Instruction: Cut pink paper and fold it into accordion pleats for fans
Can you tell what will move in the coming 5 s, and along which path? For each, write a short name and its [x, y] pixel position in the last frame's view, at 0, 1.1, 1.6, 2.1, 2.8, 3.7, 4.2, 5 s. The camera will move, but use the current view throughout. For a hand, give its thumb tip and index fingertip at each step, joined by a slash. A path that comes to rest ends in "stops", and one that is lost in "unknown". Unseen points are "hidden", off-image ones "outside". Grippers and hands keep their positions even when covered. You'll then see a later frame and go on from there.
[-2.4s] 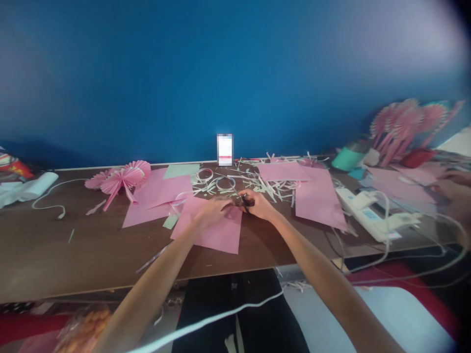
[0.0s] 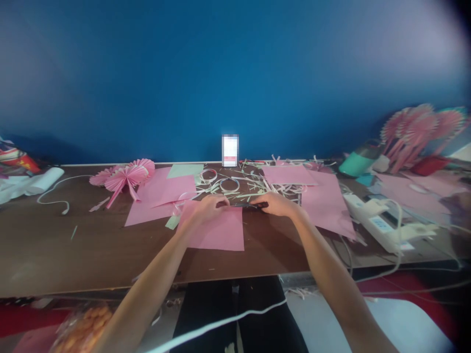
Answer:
black-handled scissors: [255, 205] [255, 207] [254, 205] [248, 197] [248, 199] [256, 207] stops
right hand: [264, 208]/[250, 204] [265, 208]/[251, 206] [264, 208]/[251, 206] [246, 202]/[242, 192] [246, 206]/[240, 196] [266, 211]/[252, 206] stops

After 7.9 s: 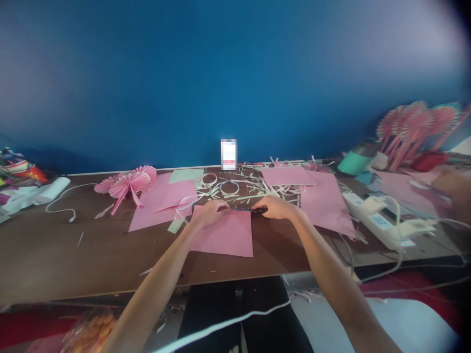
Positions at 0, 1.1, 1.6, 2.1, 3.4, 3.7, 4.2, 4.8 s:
left hand: [231, 210]/[230, 212] [227, 210]/[229, 210] [230, 210]/[231, 205] stops

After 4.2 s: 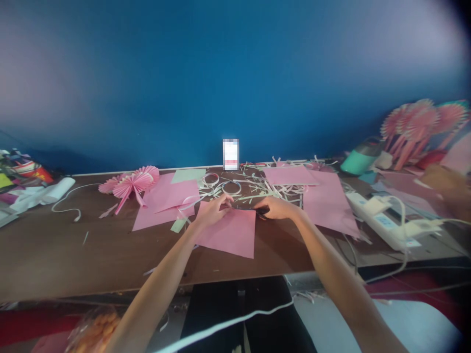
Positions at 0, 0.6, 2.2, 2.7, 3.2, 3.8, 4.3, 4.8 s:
pink paper sheet with pale green edges: [226, 229] [226, 226] [204, 205] [213, 214] [221, 221] [226, 222] [236, 214] [237, 215]
black-handled scissors: [258, 209] [259, 204] [259, 187] [256, 195] [257, 197] hidden hidden hidden
left hand: [233, 209]/[233, 203] [231, 205]/[233, 202] [205, 189]/[212, 188] unknown
right hand: [265, 216]/[255, 216] [262, 210]/[253, 208] [260, 193]/[262, 190] [255, 199]/[254, 195] [258, 201]/[254, 189] [250, 202]/[247, 201] [258, 194]/[256, 193] [259, 192]/[257, 195]

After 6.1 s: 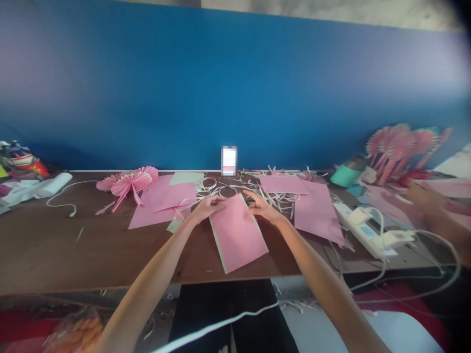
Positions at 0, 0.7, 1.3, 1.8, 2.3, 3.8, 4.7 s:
pink paper sheet with pale green edges: [238, 231] [233, 211] [237, 187] [241, 198] [234, 199] stops
left hand: [226, 206]/[227, 201] [218, 194]/[219, 192] [216, 196]/[219, 191] [222, 207]/[228, 206] [215, 210]/[219, 207] [225, 206]/[228, 205] [228, 211]/[229, 211]
right hand: [249, 209]/[245, 191] [252, 196]/[249, 194] [235, 210]/[231, 200] [258, 197]/[255, 195] [238, 221]/[239, 210] [250, 210]/[252, 214] [249, 210]/[249, 211]

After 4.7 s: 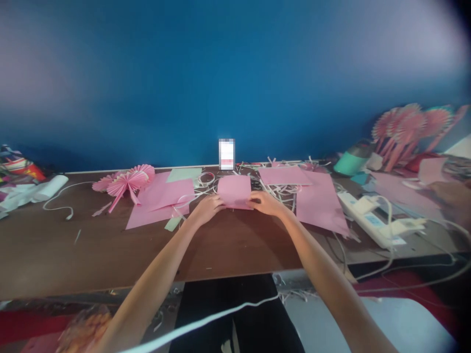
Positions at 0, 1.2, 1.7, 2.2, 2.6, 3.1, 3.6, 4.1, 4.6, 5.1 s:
pink paper sheet with pale green edges: [235, 191] [233, 187] [231, 187] [230, 187] [232, 186] [235, 186] [237, 186] [243, 181] [247, 200] [233, 213]
left hand: [227, 206]/[228, 206] [229, 203]/[233, 199] [229, 204]/[234, 200] [230, 204]/[234, 202] [220, 203]/[231, 197] [211, 203]/[227, 195] [221, 195]/[225, 195] [220, 193]/[222, 190] [214, 189]/[219, 188] [216, 190]/[214, 186]
right hand: [248, 204]/[248, 205] [241, 201]/[236, 199] [242, 202]/[237, 202] [245, 202]/[237, 203] [246, 198]/[240, 199] [250, 194]/[246, 196] [255, 188]/[251, 186] [263, 182]/[261, 184] [259, 186]/[258, 188] [248, 192]/[252, 197]

